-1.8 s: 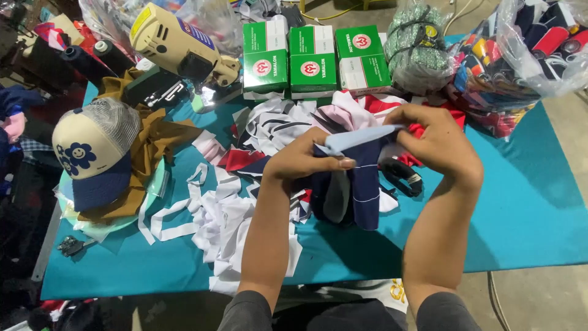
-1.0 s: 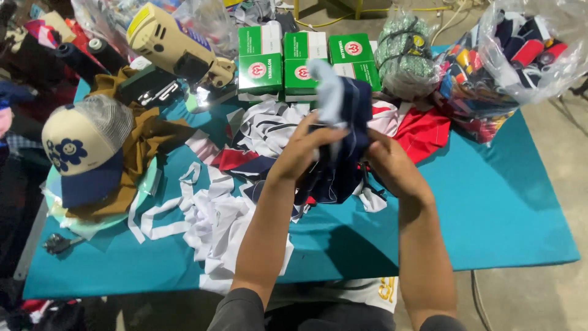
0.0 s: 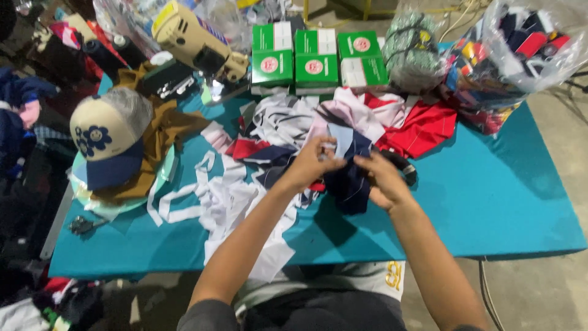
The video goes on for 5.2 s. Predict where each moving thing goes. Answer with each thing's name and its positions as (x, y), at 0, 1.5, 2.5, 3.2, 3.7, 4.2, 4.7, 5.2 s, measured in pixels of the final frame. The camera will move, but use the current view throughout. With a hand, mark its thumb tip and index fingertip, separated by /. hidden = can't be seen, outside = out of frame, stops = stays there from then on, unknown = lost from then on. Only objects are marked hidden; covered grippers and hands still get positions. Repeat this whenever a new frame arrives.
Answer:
navy pinstriped fabric piece: (349, 165) (350, 163) (319, 116) (319, 131) (324, 138) (316, 122) (327, 53) (323, 93)
left hand: (344, 162)/(334, 141) (330, 201)/(343, 189) (319, 126)/(324, 135) (301, 131)/(318, 131) (324, 176)/(326, 170) (333, 176)/(331, 174) (322, 89)/(312, 76) (315, 128)/(317, 121)
right hand: (352, 156)/(354, 151) (376, 119)/(361, 119) (351, 128)/(358, 132) (342, 174)/(341, 172) (360, 188)/(353, 167) (353, 160)/(354, 157) (367, 62)/(369, 48) (386, 121)/(391, 109)

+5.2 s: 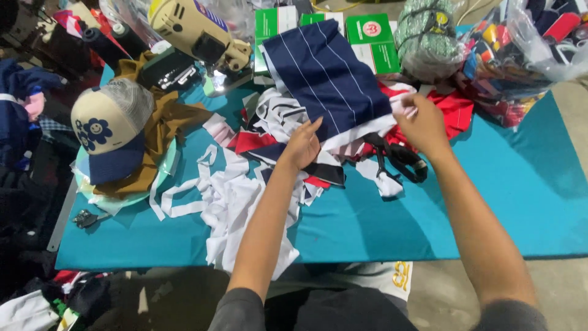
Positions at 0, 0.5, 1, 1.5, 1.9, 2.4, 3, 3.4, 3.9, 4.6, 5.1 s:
navy pinstriped fabric piece: (329, 85) (325, 84) (319, 67) (318, 78) (307, 68) (300, 63) (302, 71) stops
large black tailor's scissors: (390, 154) (382, 151) (380, 158) (382, 208) (351, 179) (326, 147) (322, 144) (328, 144) stops
left hand: (320, 122)/(322, 114) (330, 122)/(326, 113) (332, 77)/(330, 74) (305, 98)/(313, 100) (316, 98)/(312, 84) (321, 96)/(309, 88) (305, 91)/(304, 85) (299, 83)/(307, 78) (298, 85)/(308, 80) (309, 86)/(319, 83) (300, 85)/(311, 82)
right hand: (396, 114)/(401, 102) (385, 178)/(400, 163) (393, 160)/(391, 176) (422, 241)/(397, 248) (382, 226)/(360, 207) (347, 195)/(338, 185) (352, 197)/(339, 189) (347, 199)/(343, 191) (341, 195)/(345, 191) (349, 201)/(347, 193) (342, 195)/(347, 193)

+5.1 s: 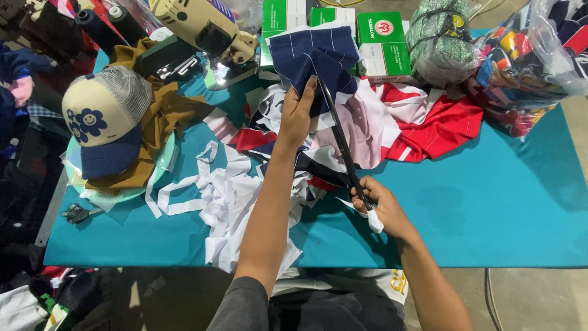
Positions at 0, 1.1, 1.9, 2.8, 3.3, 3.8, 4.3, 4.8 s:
left hand: (311, 83)/(324, 80) (328, 87)/(343, 92) (330, 86)/(347, 91) (327, 87)/(340, 98) (329, 89)/(340, 103) (324, 94)/(335, 105) stops

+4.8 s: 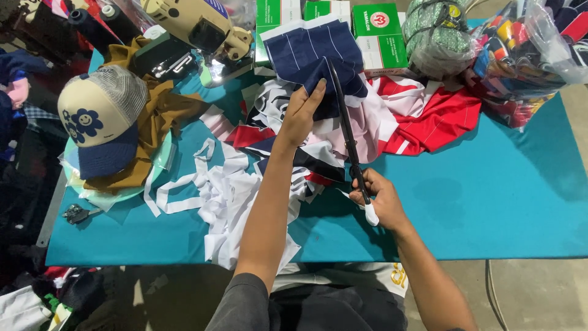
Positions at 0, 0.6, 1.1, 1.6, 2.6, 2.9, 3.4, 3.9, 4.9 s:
navy pinstriped fabric piece: (316, 64) (316, 65) (316, 65) (318, 66) (332, 68) (332, 79) (332, 75) (325, 79) (316, 66)
large black tailor's scissors: (350, 143) (350, 143) (362, 161) (395, 175) (393, 177) (393, 177) (394, 175) (395, 199) (365, 186)
left hand: (319, 92)/(332, 101) (324, 83)/(335, 97) (315, 84)/(331, 89) (313, 81)/(312, 75) (331, 83)/(336, 93) (326, 116)/(327, 113) (309, 95)/(310, 93) (305, 95)/(311, 95) (321, 76)/(320, 93)
right hand: (347, 191)/(353, 186) (347, 191)/(355, 189) (360, 210)/(368, 195) (418, 213)/(423, 184) (419, 93)/(399, 76) (396, 148)/(393, 124) (422, 213)/(424, 186) (409, 231)/(409, 209) (387, 248)/(360, 208)

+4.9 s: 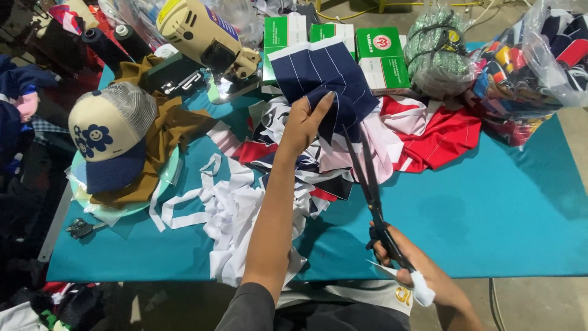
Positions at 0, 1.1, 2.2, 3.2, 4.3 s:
large black tailor's scissors: (375, 204) (360, 172) (357, 166) stops
left hand: (331, 97)/(329, 112) (350, 112)/(343, 98) (338, 109)/(332, 132) (311, 107)/(320, 94) unknown
right hand: (398, 266)/(368, 225) (366, 232)/(352, 212) (370, 224)/(350, 206) (361, 223)/(359, 206) (350, 213)/(354, 195)

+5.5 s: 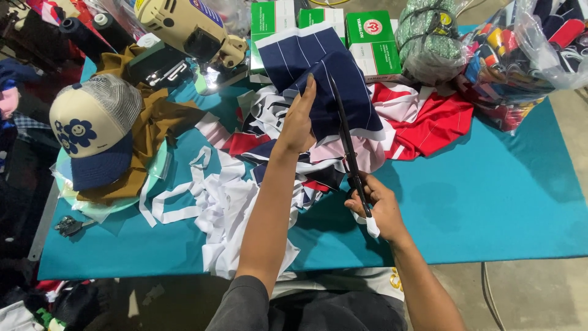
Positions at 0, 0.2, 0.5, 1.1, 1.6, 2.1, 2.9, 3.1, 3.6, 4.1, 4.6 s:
navy pinstriped fabric piece: (323, 81) (323, 81) (325, 81) (330, 85) (334, 88) (334, 89) (327, 88) (300, 71) (314, 82) (327, 88) (331, 91)
large black tailor's scissors: (350, 154) (351, 155) (351, 155) (356, 155) (360, 153) (359, 154) (358, 171) (361, 185) (371, 178) stops
left hand: (295, 94)/(312, 84) (299, 95)/(313, 83) (300, 95)/(314, 84) (309, 98)/(325, 90) (317, 104)/(331, 95) (324, 109)/(336, 93) (304, 101)/(308, 79) (266, 95)/(265, 74) (323, 82)/(325, 81) (345, 118)/(336, 129) (351, 103)/(341, 119)
right hand: (342, 201)/(348, 176) (343, 200)/(348, 176) (342, 200)/(349, 175) (348, 211)/(354, 176) (348, 206)/(355, 173) (345, 204)/(353, 178) (355, 221)/(360, 186) (378, 228)/(385, 194) (405, 202)/(397, 168) (380, 141)/(378, 131) (356, 151)/(377, 130)

